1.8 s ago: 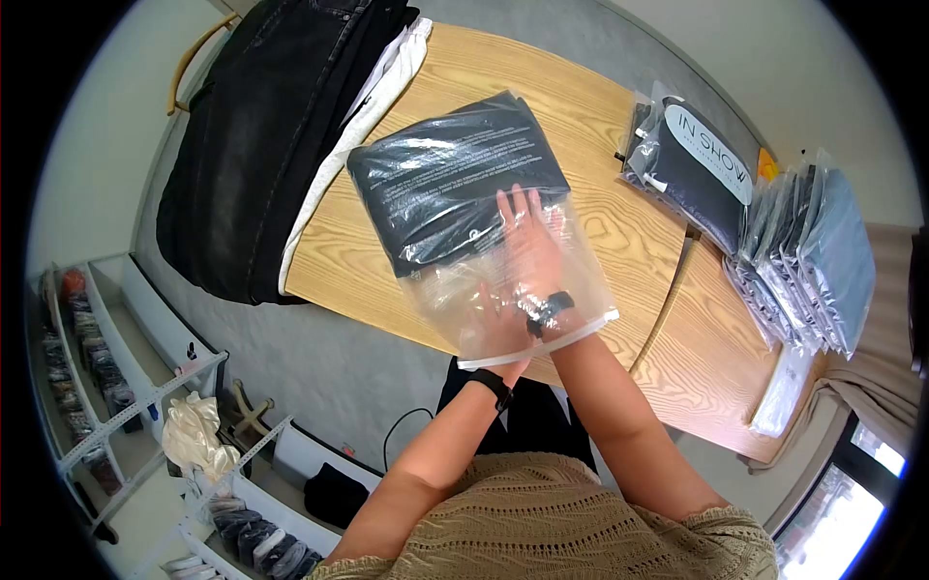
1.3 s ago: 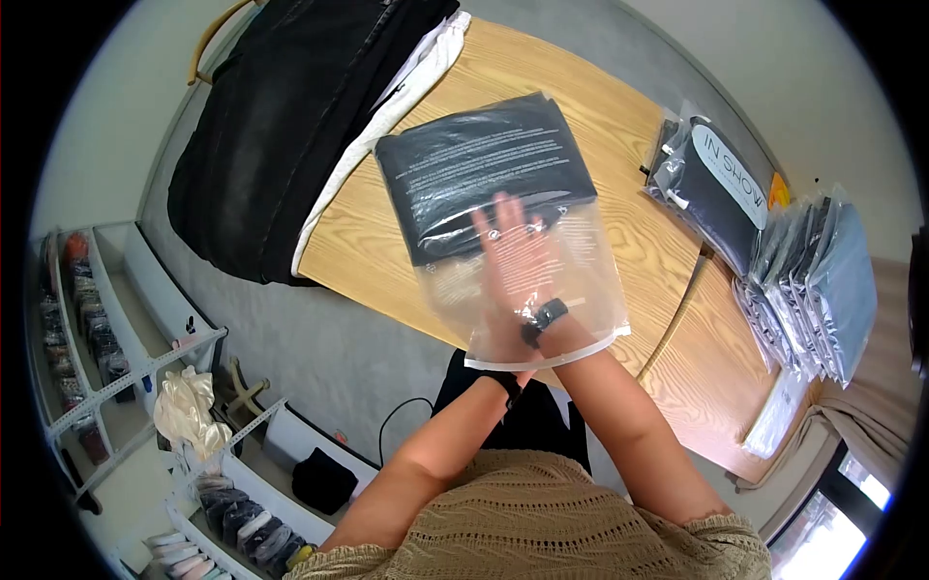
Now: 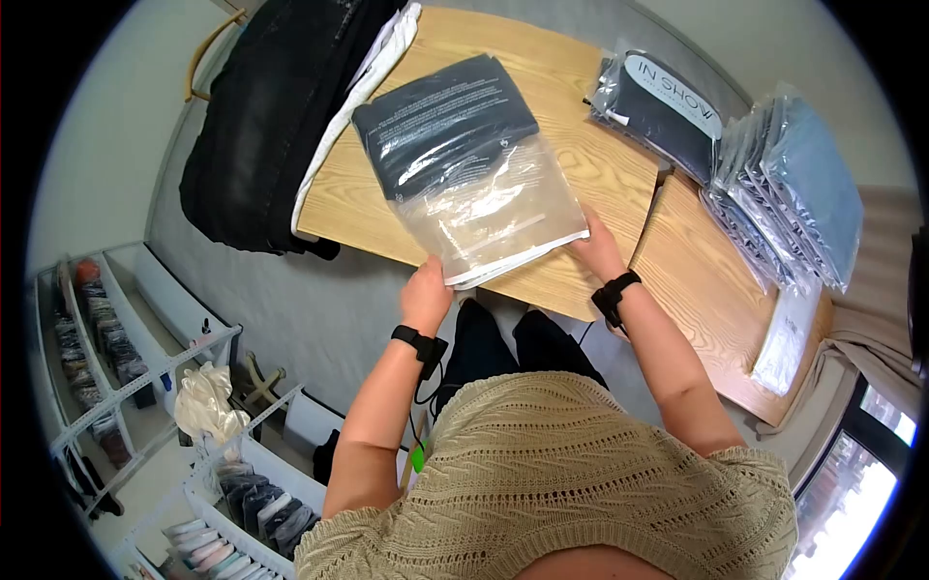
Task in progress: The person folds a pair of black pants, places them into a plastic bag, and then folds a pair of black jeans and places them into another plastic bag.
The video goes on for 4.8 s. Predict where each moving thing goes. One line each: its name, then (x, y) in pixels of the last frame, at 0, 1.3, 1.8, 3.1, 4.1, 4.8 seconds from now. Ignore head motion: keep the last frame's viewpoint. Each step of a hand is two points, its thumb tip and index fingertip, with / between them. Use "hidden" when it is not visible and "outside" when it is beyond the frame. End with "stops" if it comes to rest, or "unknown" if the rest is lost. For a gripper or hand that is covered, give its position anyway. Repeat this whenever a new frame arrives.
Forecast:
clear plastic bag with folded black pants: (464, 162) (642, 308) (604, 239) (638, 179) (573, 227) (585, 218)
left hand: (449, 275)/(438, 268) (444, 190)/(464, 200) (441, 125)/(467, 116) (507, 176)/(511, 184) (490, 216)/(488, 239) (563, 231)/(574, 198)
right hand: (567, 232)/(581, 194) (761, 335)/(759, 326) (676, 267)/(670, 245) (732, 255)/(702, 248) (650, 263)/(640, 272) (581, 227)/(588, 200)

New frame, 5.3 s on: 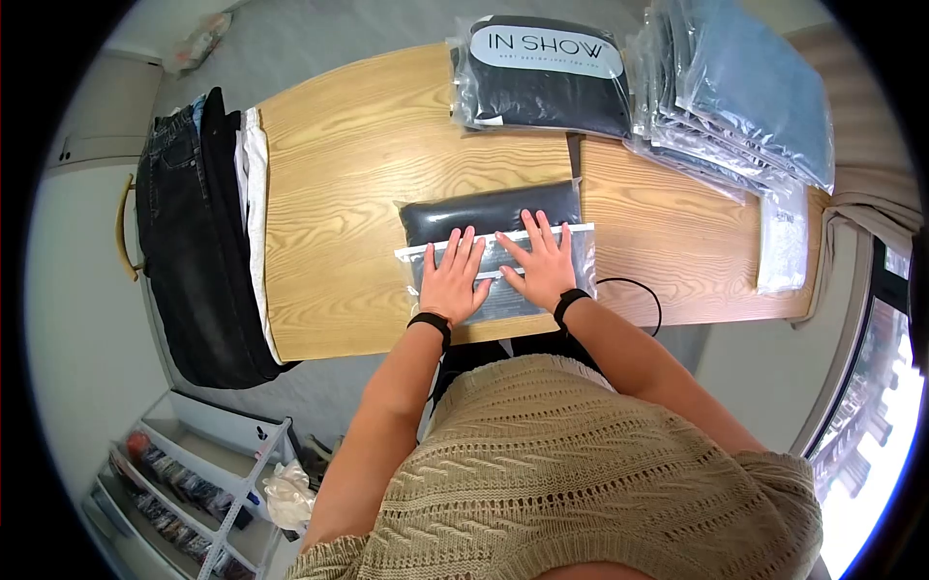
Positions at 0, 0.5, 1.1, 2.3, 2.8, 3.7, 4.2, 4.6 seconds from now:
clear plastic bag with folded black pants: (495, 249) (495, 249) (496, 253) (498, 257) (495, 258) (476, 295) (478, 286) (477, 286)
left hand: (487, 277)/(480, 236) (486, 274)/(480, 232) (496, 272)/(496, 235) (479, 279)/(483, 247) (434, 313)/(447, 285) (414, 338)/(400, 315) (415, 297)/(391, 300) (458, 284)/(460, 251)

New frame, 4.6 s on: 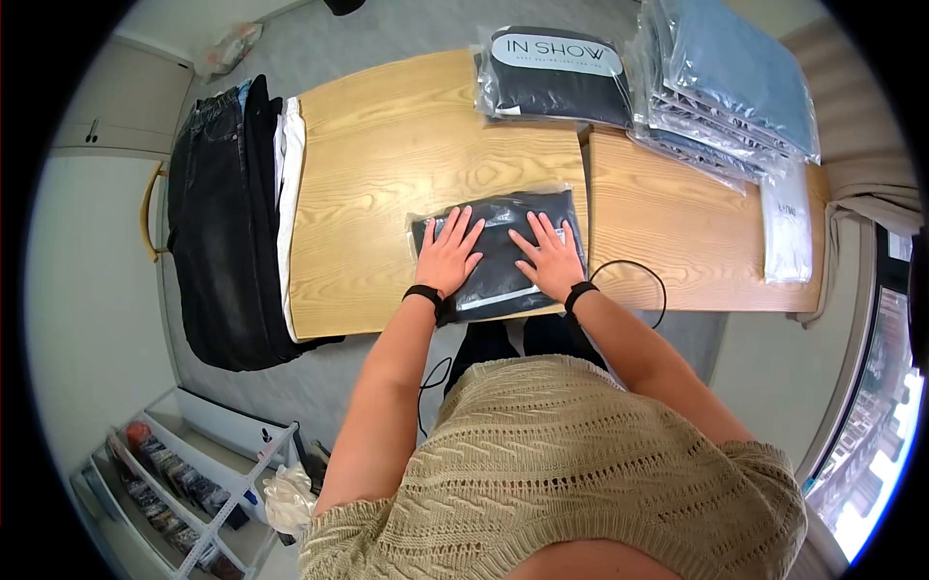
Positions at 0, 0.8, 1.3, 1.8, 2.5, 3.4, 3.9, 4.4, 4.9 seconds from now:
clear plastic bag with folded black pants: (496, 254) (495, 240) (502, 252) (499, 255) (493, 239) (498, 240) (735, 194) (808, 58) (758, 62)
left hand: (479, 253)/(482, 220) (479, 251)/(482, 217) (441, 244)/(430, 213) (442, 285)/(430, 275) (422, 265)/(406, 257) (420, 268)/(413, 257) (594, 190)/(586, 162) (742, 23)/(731, 6) (690, 40)/(667, 14)
right hand: (519, 258)/(512, 228) (516, 254)/(511, 225) (547, 253)/(548, 215) (561, 246)/(568, 237) (560, 229)/(568, 224) (563, 260)/(566, 240) (810, 249)/(811, 213) (852, 120)/(848, 102) (808, 115)/(810, 104)

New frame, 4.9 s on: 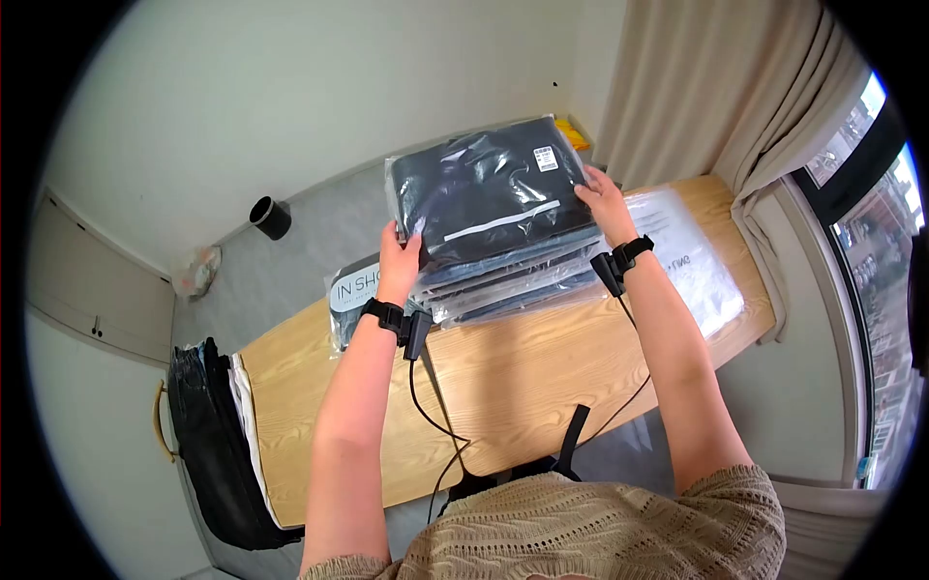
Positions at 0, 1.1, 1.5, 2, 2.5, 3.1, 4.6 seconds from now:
black jeans with elastic waistband: (211, 449) (211, 449) (211, 449) (200, 462) (190, 472) (196, 486) (344, 504)
blue jeans: hidden hidden hidden (207, 346) (162, 443) (217, 433) (217, 433)
left hand: (413, 231)/(394, 217) (257, 513)/(246, 504) (252, 498)/(244, 497) (230, 498)/(230, 498) (238, 514)/(239, 517) (245, 537)/(248, 545) (354, 472)/(348, 456)
right hand: (575, 185)/(582, 164) (409, 439)/(400, 427) (303, 524)/(307, 512) (267, 520)/(274, 520) (240, 494)/(253, 493) (241, 484)/(252, 493) (394, 531)/(399, 523)

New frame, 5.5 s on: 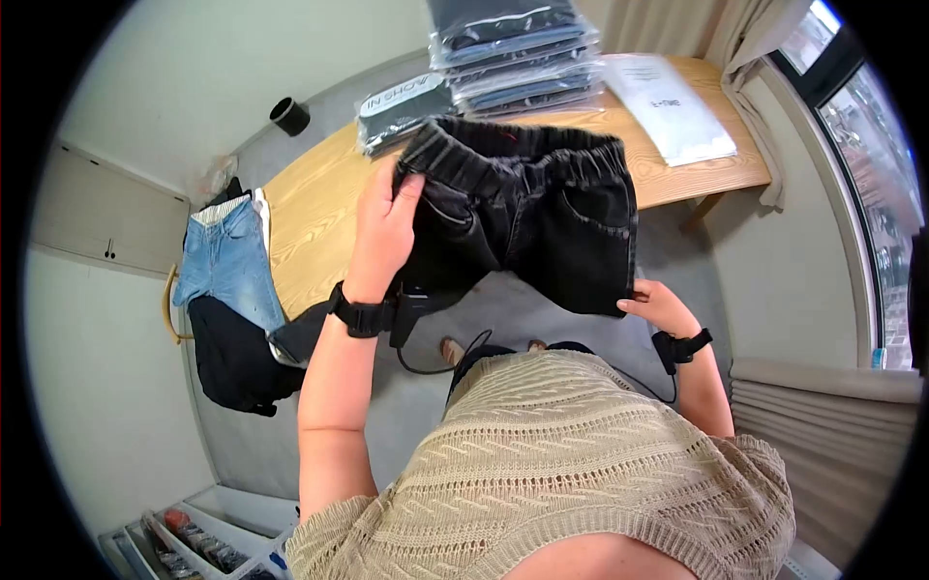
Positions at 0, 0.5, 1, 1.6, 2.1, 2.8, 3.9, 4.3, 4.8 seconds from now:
black jeans with elastic waistband: (508, 232) (600, 244) (645, 264) (637, 199) (611, 197) (623, 218) (548, 215) (439, 216) (422, 228)
left hand: (420, 171)/(420, 159) (515, 154)/(524, 132) (574, 201)/(571, 176) (613, 193)/(586, 177) (622, 208)/(605, 171) (640, 225)/(620, 188) (580, 180)/(585, 144) (368, 165)/(349, 119) (276, 230)/(274, 228)
right hand: (619, 299)/(616, 285) (715, 242)/(713, 223) (740, 263)/(740, 243) (683, 204)/(684, 191) (630, 213)/(636, 198) (629, 232)/(650, 202) (605, 288)/(608, 272) (583, 293)/(583, 278) (604, 206)/(609, 199)

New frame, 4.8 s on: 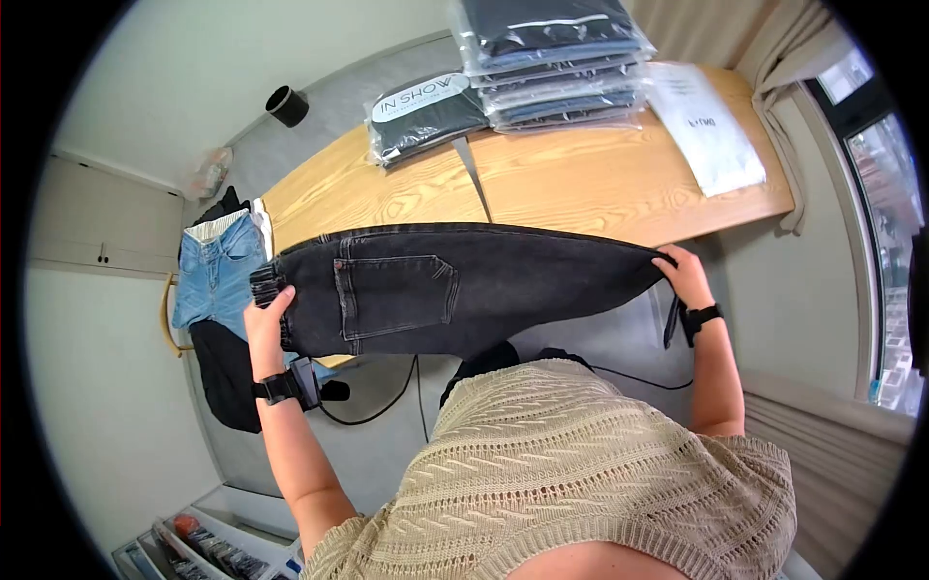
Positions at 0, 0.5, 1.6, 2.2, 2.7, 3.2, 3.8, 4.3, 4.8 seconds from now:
black jeans with elastic waistband: (464, 287) (439, 234) (490, 223) (479, 229) (496, 227) (471, 234) (469, 237) (468, 236) (462, 229)
left hand: (290, 288)/(286, 282) (303, 258)/(288, 252) (416, 307)/(410, 286) (410, 302)/(407, 295) (462, 287)/(455, 279) (375, 223)/(373, 212) (377, 220)/(369, 218) stops
right hand: (654, 259)/(658, 250) (583, 170)/(579, 160) (672, 196)/(670, 196) (644, 181)/(652, 186) (618, 159)/(618, 153) (513, 176)/(515, 167) (514, 174)/(518, 170) (513, 172)/(516, 171) (503, 172)/(502, 165)

